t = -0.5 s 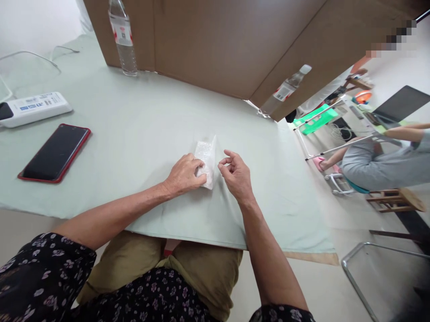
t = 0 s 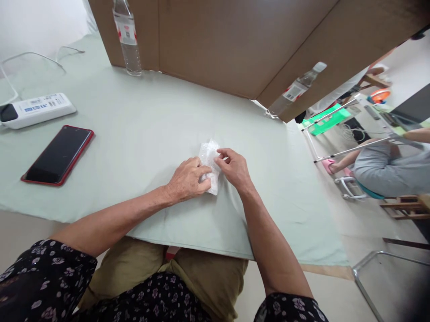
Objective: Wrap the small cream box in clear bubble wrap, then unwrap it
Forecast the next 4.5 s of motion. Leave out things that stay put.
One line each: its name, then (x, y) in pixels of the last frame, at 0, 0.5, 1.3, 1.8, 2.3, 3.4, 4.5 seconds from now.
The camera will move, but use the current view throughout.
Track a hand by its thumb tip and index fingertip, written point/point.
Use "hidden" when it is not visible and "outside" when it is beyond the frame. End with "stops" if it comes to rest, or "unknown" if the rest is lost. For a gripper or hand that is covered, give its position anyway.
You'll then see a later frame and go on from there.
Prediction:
clear bubble wrap: (210, 165) (210, 165) (211, 185) (209, 187) (209, 181) (213, 183) (207, 178)
left hand: (205, 179)/(210, 173) (206, 179)/(209, 173) (207, 180)/(207, 175) (204, 187)/(208, 178) (212, 180)/(209, 184) (211, 191)/(212, 186) (215, 177)/(212, 172)
right hand: (216, 159)/(215, 152) (205, 149)/(211, 151) (212, 186)/(205, 185) (210, 188)/(203, 187) (209, 192)/(210, 167) (219, 176)/(216, 176) (210, 189)/(213, 172)

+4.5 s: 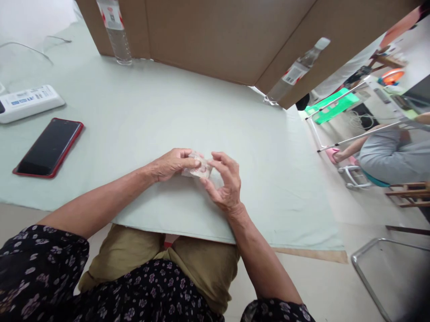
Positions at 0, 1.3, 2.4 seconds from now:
left hand: (205, 164)/(204, 160) (201, 170)/(203, 149) (194, 170)/(200, 138)
right hand: (201, 177)/(204, 160) (196, 174)/(200, 159) (199, 172)/(213, 145)

